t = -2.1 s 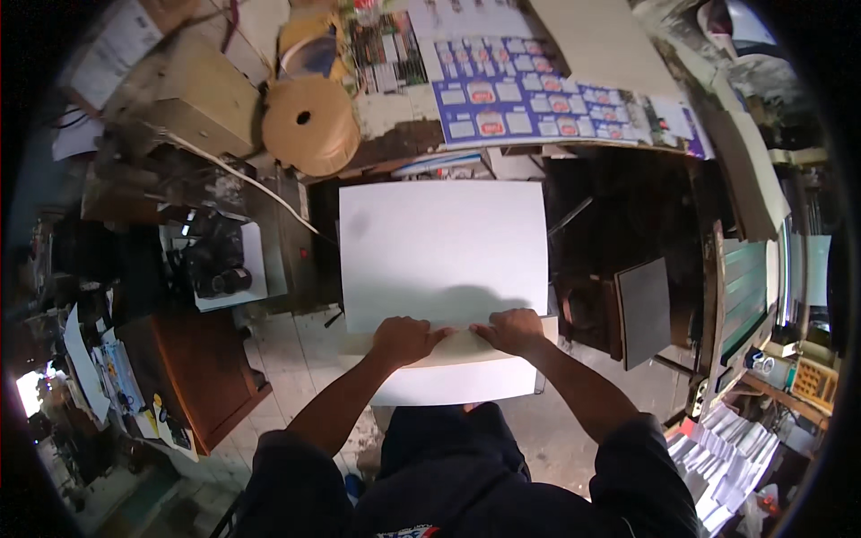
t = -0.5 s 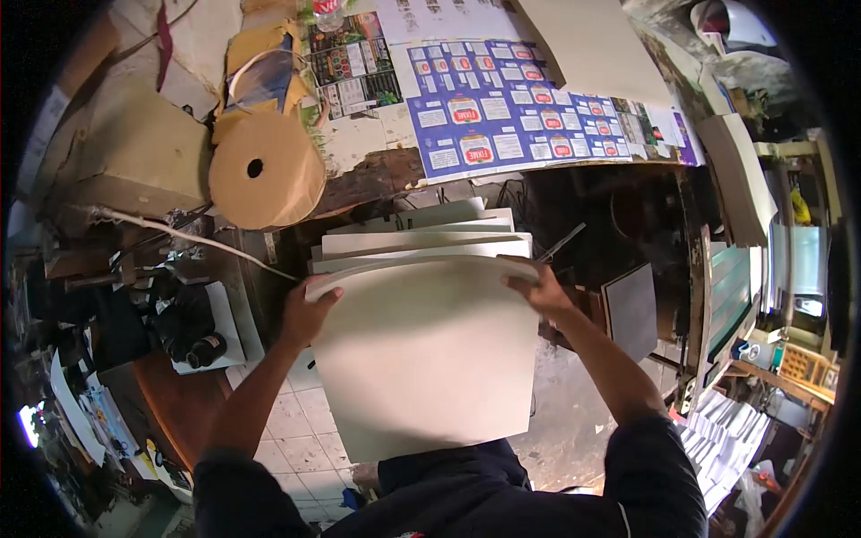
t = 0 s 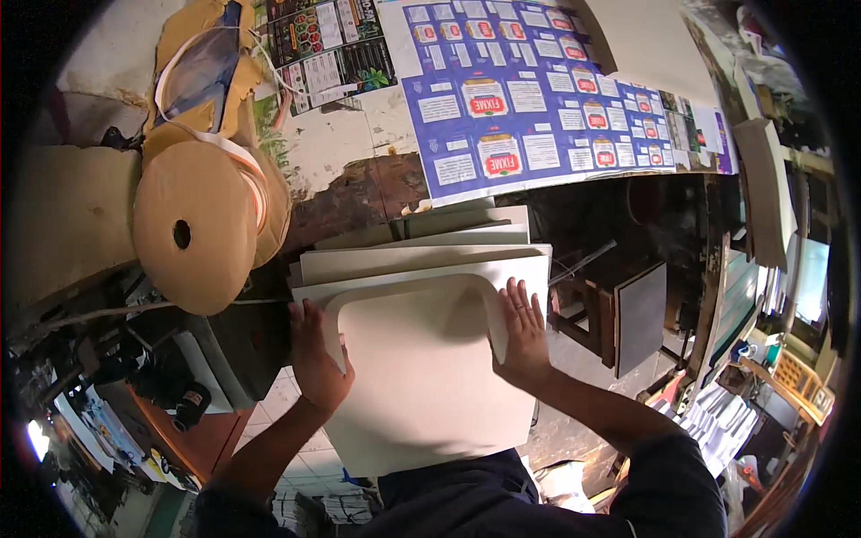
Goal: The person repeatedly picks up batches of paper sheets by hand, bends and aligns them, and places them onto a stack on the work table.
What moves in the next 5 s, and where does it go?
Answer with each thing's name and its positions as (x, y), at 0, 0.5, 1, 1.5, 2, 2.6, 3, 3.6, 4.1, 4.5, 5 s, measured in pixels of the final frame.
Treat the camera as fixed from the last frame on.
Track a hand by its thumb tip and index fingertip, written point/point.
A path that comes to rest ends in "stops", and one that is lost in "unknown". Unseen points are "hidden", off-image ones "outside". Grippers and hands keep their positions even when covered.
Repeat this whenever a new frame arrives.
batch of beige-backed paper sheets: (421, 370) (423, 368) (434, 366) (443, 395) (459, 412) (438, 391) (443, 421) (429, 361) (663, 417) (821, 326) outside
left hand: (337, 338)/(318, 308) (333, 391)/(305, 379) (348, 449)/(342, 438) (372, 465)/(367, 457) (463, 457)/(467, 457) (450, 453)/(429, 449) (450, 485)/(418, 479) (375, 445)/(379, 442) outside outside/(772, 469) (611, 26)/(588, 40)
right hand: (493, 340)/(505, 288) (519, 344)/(535, 325) (529, 411)/(530, 402) (551, 408)/(553, 400) (561, 421)/(574, 408) (467, 442)/(477, 429) (495, 466)/(508, 450) (546, 374)/(543, 357) (731, 354)/(699, 343) (830, 283)/(818, 260) (729, 85)/(713, 92)

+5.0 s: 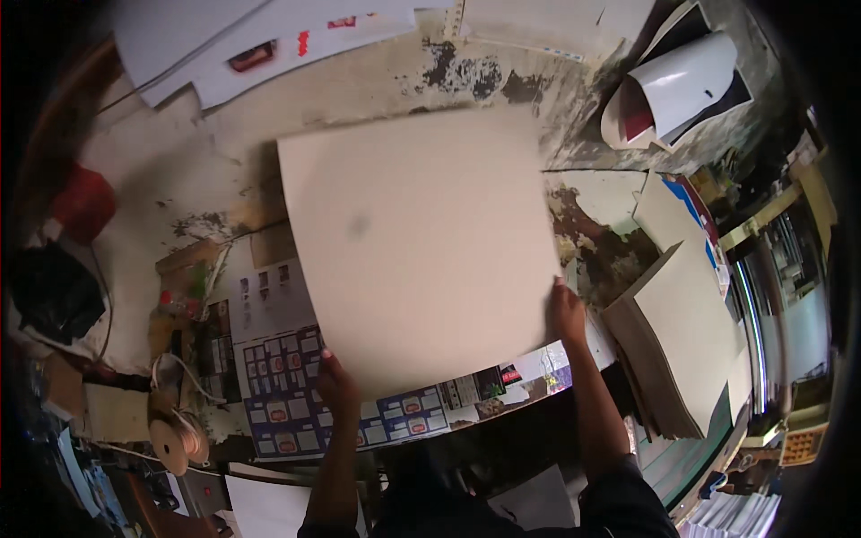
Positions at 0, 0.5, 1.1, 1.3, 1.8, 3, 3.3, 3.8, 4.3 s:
batch of beige-backed paper sheets: (424, 249) (426, 268) (425, 261) (425, 263) (419, 262) (407, 384) (506, 366) (722, 315) (692, 331)
left hand: (328, 351)/(340, 352) (382, 389)/(347, 341) (376, 381)/(332, 337) (385, 381)/(335, 345) (349, 374)/(318, 362) (324, 389)/(336, 388) (379, 365)/(394, 361) (653, 228)/(646, 241) (659, 260)/(637, 266)
right hand: (558, 280)/(552, 293) (532, 344)/(550, 301) (534, 340)/(539, 304) (529, 304)/(534, 305) (513, 279)/(509, 294) (478, 415)/(476, 407) (585, 413)/(574, 411) (750, 397)/(725, 404) (722, 395)/(702, 396)

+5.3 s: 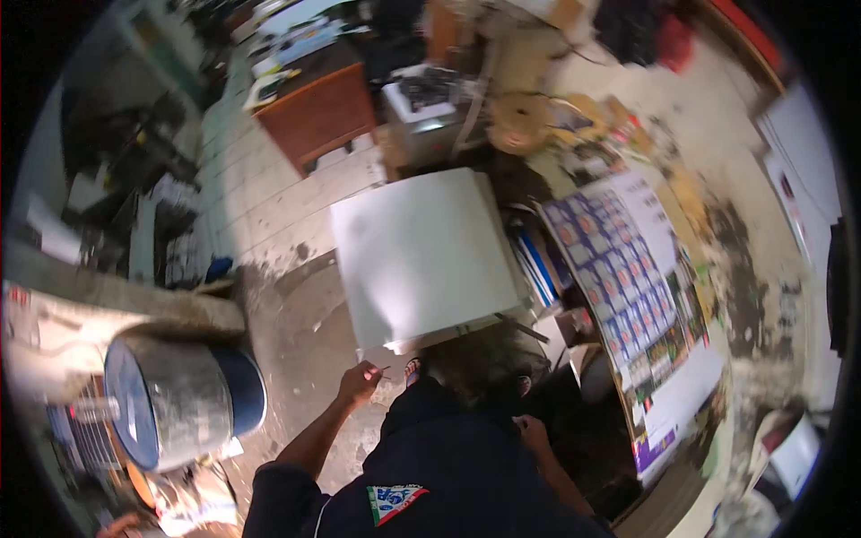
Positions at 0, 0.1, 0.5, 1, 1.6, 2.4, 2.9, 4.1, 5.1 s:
batch of white paper sheets: (424, 258) (424, 258) (425, 261) (421, 276) (404, 292) (422, 280) (454, 250) (434, 271) (437, 280)
left hand: (381, 373)/(374, 371) (365, 368)/(360, 367) (343, 310)/(333, 311) (359, 264)/(351, 270) (321, 234)/(315, 225) (339, 272)/(351, 268) (441, 229)/(442, 216) (389, 253)/(380, 235) (393, 264)/(379, 252)
right hand: (515, 429)/(514, 423) (514, 423)/(512, 415) (503, 278)/(515, 265) (495, 275)/(513, 269) (486, 345)/(503, 357) (400, 357)/(410, 375) (463, 255)/(470, 270) (391, 274)/(404, 298) (399, 286)/(399, 313)

